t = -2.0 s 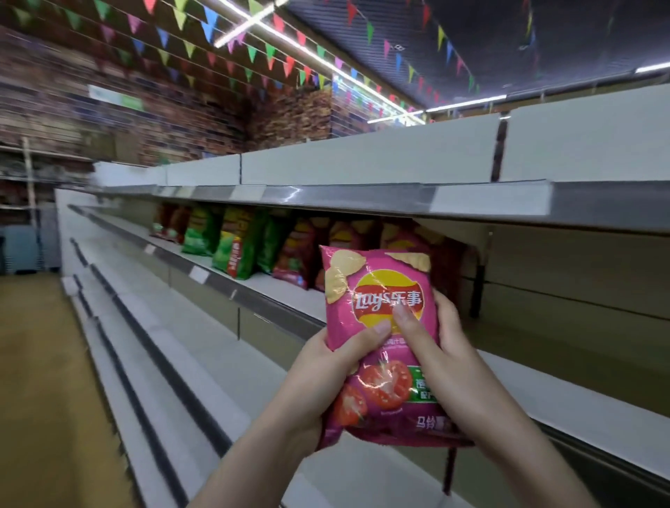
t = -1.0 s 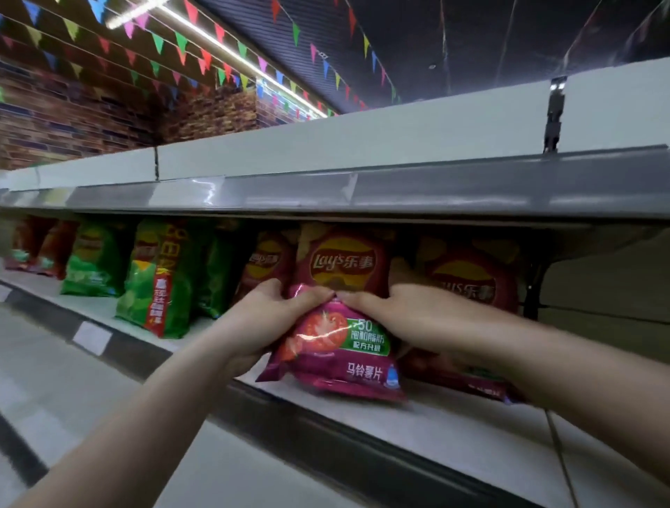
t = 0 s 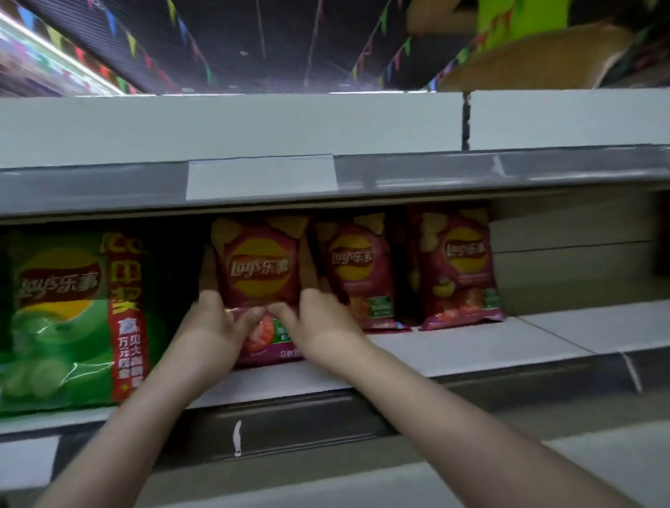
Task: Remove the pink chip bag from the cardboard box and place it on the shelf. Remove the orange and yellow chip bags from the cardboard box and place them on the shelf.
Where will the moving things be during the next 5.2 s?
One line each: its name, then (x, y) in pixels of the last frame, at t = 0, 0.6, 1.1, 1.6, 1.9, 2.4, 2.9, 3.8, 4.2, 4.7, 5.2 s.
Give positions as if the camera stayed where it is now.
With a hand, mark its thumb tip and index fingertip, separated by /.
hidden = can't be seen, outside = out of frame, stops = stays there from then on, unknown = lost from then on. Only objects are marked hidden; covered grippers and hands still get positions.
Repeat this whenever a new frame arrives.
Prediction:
left hand: (263, 303)/(222, 273) (361, 304)/(320, 265) unknown
right hand: (265, 298)/(288, 320) (355, 304)/(360, 268) unknown

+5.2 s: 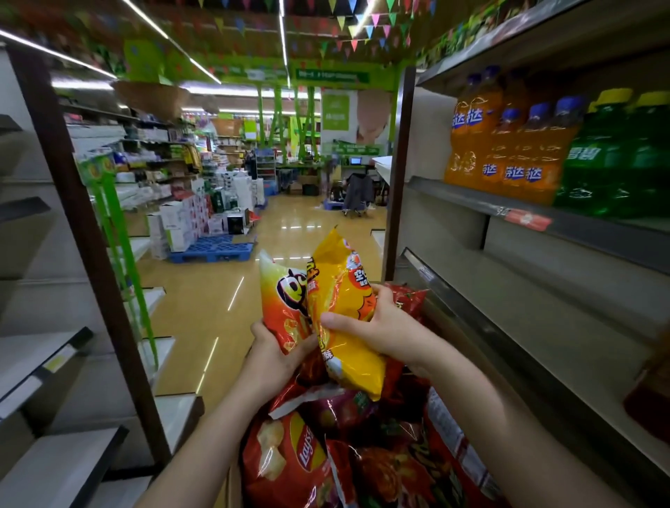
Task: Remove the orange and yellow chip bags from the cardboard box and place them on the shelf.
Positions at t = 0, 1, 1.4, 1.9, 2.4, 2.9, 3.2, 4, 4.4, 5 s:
orange and white chip bag: (288, 312) (175, 307) hidden hidden hidden hidden hidden hidden hidden hidden
yellow chip bag: (345, 312) (330, 277) outside hidden hidden hidden hidden hidden hidden hidden
left hand: (315, 332)/(273, 320) (190, 296)/(164, 277) unknown
right hand: (324, 312)/(362, 280) (336, 240)/(323, 260) outside unknown

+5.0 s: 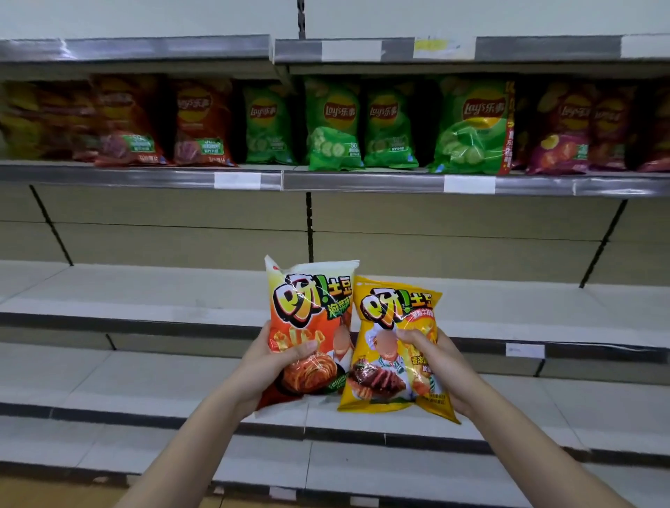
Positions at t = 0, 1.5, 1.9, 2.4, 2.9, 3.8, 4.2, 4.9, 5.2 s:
orange and white chip bag: (309, 333) (272, 342) (274, 342) (255, 349) (181, 333) (25, 300) (10, 279) (84, 252) (90, 254)
yellow chip bag: (395, 348) (414, 349) (413, 345) (392, 343) (320, 324) (163, 290) (125, 277) (136, 281) (147, 285)
left hand: (319, 347)/(301, 317) (277, 354)/(259, 329) (276, 354)/(259, 331) (255, 362)/(238, 337) (165, 362)/(169, 320) outside/(16, 299) outside (53, 251)/(66, 251) (61, 257)/(69, 249)
right hand: (393, 330)/(399, 325) (407, 340)/(415, 332) (408, 336)/(412, 328) (375, 338)/(394, 320) (293, 320)/(312, 299) (122, 265)/(141, 268) (79, 254)/(100, 256) (81, 259)/(113, 261) (101, 266)/(122, 267)

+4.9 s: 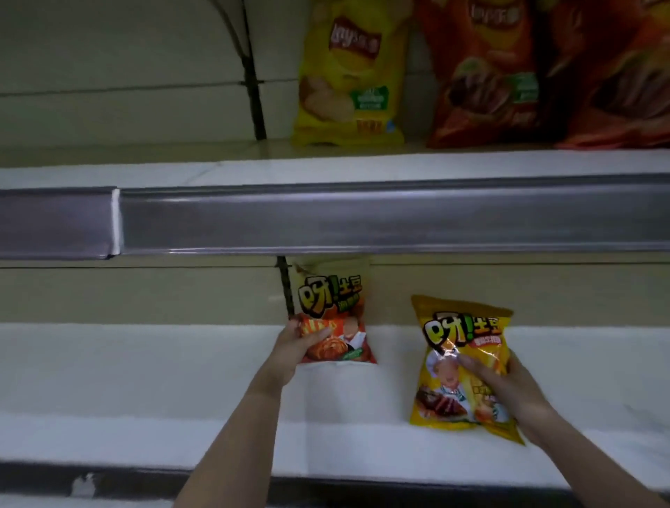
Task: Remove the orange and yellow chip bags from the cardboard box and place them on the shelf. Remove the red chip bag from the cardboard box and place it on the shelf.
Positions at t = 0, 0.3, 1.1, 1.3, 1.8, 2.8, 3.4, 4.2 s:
yellow chip bag: (464, 367) (479, 372) (409, 317) (473, 310) (576, 309) (613, 318) (613, 318) hidden
left hand: (334, 329)/(321, 317) (330, 333)/(316, 311) (409, 330)/(414, 336) (478, 319)/(483, 326) (618, 320)/(635, 319) outside/(638, 331) outside unknown
right hand: (453, 360)/(464, 345) (473, 364)/(484, 355) (419, 328)/(421, 319) (483, 323)/(494, 307) (613, 322)/(611, 302) outside unknown

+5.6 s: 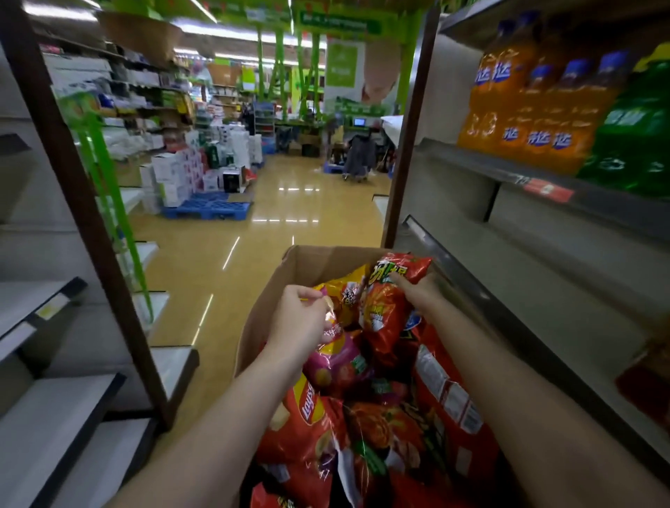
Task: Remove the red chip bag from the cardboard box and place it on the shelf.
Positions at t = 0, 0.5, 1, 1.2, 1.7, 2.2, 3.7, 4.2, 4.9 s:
red chip bag: (389, 299) (371, 264) (313, 267) (312, 265) (322, 268) (241, 220) hidden hidden hidden
orange and white chip bag: (385, 440) (385, 440) (385, 440) (385, 440) (391, 453) (377, 328) hidden hidden hidden
left hand: (317, 298)/(320, 293) (350, 295)/(298, 273) (335, 289)/(289, 288) (333, 284)/(285, 290) (339, 288)/(294, 289) (278, 251)/(230, 252) unknown
right hand: (389, 271)/(410, 272) (394, 248)/(388, 231) (399, 339)/(429, 306) (387, 358)/(400, 313) (374, 462)/(359, 406) (379, 289)/(382, 276) unknown

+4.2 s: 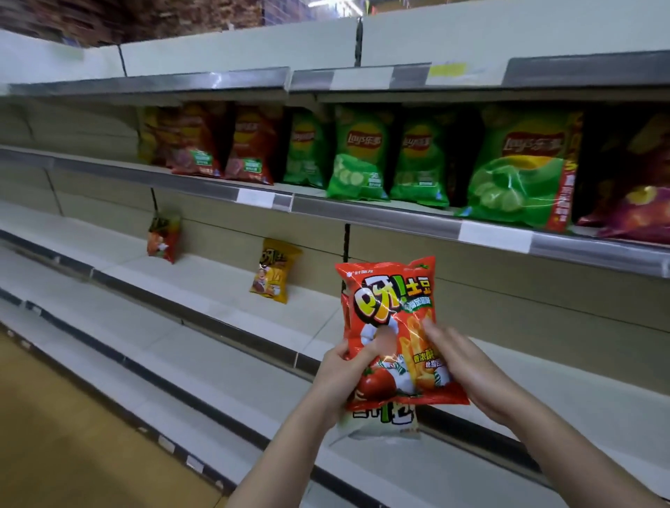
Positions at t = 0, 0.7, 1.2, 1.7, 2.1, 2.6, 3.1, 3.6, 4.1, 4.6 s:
red chip bag: (398, 333) (345, 270) (390, 291) (397, 301) (396, 295) (345, 278) hidden hidden hidden hidden
orange and white chip bag: (377, 421) (324, 324) (331, 299) (330, 298) (328, 285) (233, 269) (162, 241) (165, 235) (184, 240) (150, 223)
left hand: (389, 338)/(383, 343) (323, 292)/(331, 290) (334, 291)/(338, 285) (329, 290)/(334, 283) (316, 278)/(314, 275) (223, 275)/(232, 278) (159, 266)/(163, 267) (152, 242)/(157, 247) (155, 240)/(162, 246) (141, 225)/(140, 224)
right hand: (417, 323)/(407, 326) (351, 279)/(357, 283) (387, 299)/(403, 304) (393, 316)/(404, 315) (409, 308)/(418, 323) (228, 283)/(237, 280) (171, 252)/(176, 253) (179, 236)/(179, 240) (196, 241)/(202, 247) (173, 246)/(174, 247)

